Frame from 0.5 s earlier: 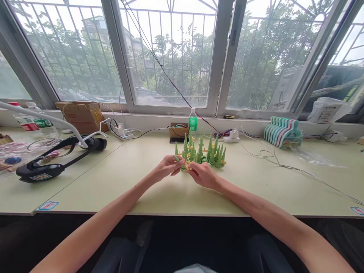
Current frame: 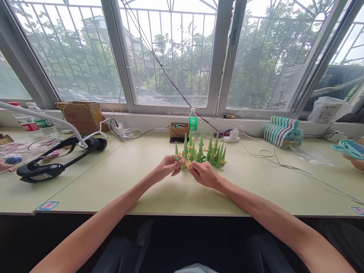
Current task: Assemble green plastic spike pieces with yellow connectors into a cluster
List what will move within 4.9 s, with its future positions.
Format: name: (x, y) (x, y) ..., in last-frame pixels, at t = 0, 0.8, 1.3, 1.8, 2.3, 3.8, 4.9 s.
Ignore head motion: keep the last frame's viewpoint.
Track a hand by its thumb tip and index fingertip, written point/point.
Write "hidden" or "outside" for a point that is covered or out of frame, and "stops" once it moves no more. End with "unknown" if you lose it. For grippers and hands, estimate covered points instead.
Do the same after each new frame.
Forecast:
green plastic spike with yellow connector: (178, 159) (180, 158) (182, 159) (182, 165) (183, 166) (183, 161) (195, 164)
left hand: (185, 161)/(185, 167) (187, 160)/(187, 163) (188, 164)/(185, 167) (188, 166)/(186, 169) (189, 166)/(186, 170) (178, 152)/(170, 158) (190, 165)/(183, 172)
right hand: (189, 169)/(191, 172) (189, 168)/(192, 172) (188, 169)/(194, 173) (188, 170)/(195, 175) (188, 170)/(195, 177) (185, 172)/(195, 179) (197, 155)/(198, 156)

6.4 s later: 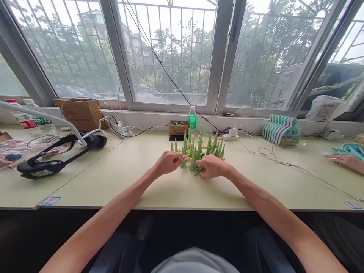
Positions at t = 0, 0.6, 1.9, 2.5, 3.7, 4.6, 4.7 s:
left hand: (185, 157)/(177, 166) (174, 160)/(174, 162) (187, 176)/(183, 176) (193, 175)/(188, 176) (187, 168)/(179, 168) (188, 164)/(178, 166) (188, 164)/(178, 166)
right hand: (203, 173)/(200, 172) (203, 169)/(204, 172) (194, 159)/(201, 162) (198, 155)/(207, 163) (190, 168)/(198, 173) (191, 176)/(193, 177) (191, 175)/(192, 177)

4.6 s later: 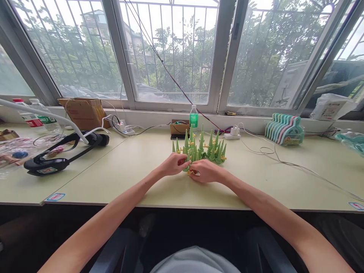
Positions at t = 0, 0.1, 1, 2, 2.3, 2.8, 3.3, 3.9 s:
green plastic spike: (187, 164) (187, 164) (187, 162) (184, 157) stops
small yellow connector: (192, 173) (192, 173) (192, 171) (192, 158) stops
left hand: (190, 163)/(180, 165) (190, 162)/(180, 165) (189, 161)/(179, 163) (187, 152)/(177, 157) (188, 153)/(177, 158) (188, 153)/(177, 159) (188, 153)/(179, 159) (192, 156)/(183, 163)
right hand: (193, 174)/(194, 176) (192, 174)/(194, 176) (193, 172)/(195, 176) (193, 159)/(194, 163) (191, 161)/(193, 164) (188, 180)/(191, 178) (192, 162)/(188, 161) (193, 157)/(195, 159)

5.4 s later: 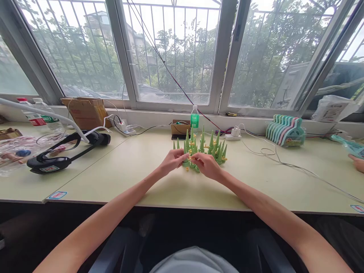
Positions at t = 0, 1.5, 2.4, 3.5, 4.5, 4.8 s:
green plastic spike: (186, 154) (187, 159) (190, 160) (189, 162) (190, 158) (188, 157)
left hand: (190, 154)/(184, 161) (184, 149)/(191, 159) (191, 155)/(191, 162) (192, 159)/(189, 156) (187, 152)/(186, 173) (187, 153)/(188, 173)
right hand: (192, 160)/(192, 162) (194, 157)/(199, 166) (199, 155)/(196, 158) (195, 157)/(201, 165) (197, 157)/(197, 161) (196, 159)/(195, 162)

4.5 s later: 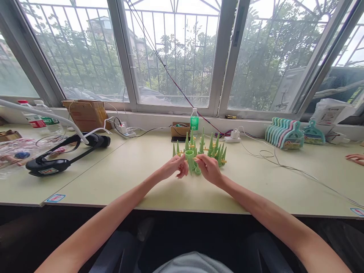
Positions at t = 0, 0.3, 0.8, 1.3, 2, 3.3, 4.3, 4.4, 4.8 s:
left hand: (187, 155)/(186, 176) (187, 155)/(188, 175) (187, 155)/(190, 169) (188, 156)/(188, 165) (189, 158)/(193, 158) (187, 152)/(185, 170) (192, 164)/(184, 168) (193, 165)/(185, 167) (192, 165)/(187, 164)

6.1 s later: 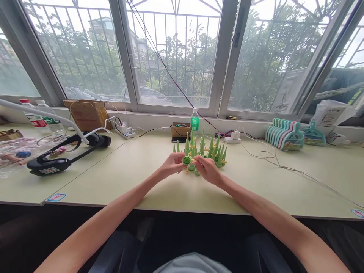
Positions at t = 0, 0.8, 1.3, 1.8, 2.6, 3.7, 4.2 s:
left hand: (192, 165)/(186, 166) (187, 156)/(184, 167) (187, 155)/(184, 164) (189, 159)/(190, 160) (188, 155)/(190, 157) (189, 158)/(186, 165) (190, 161)/(189, 158)
right hand: (194, 162)/(193, 164) (194, 164)/(191, 165) (194, 163)/(192, 164) (196, 160)/(200, 167) (195, 160)/(200, 167) (195, 162)/(195, 165) (197, 161)/(195, 164)

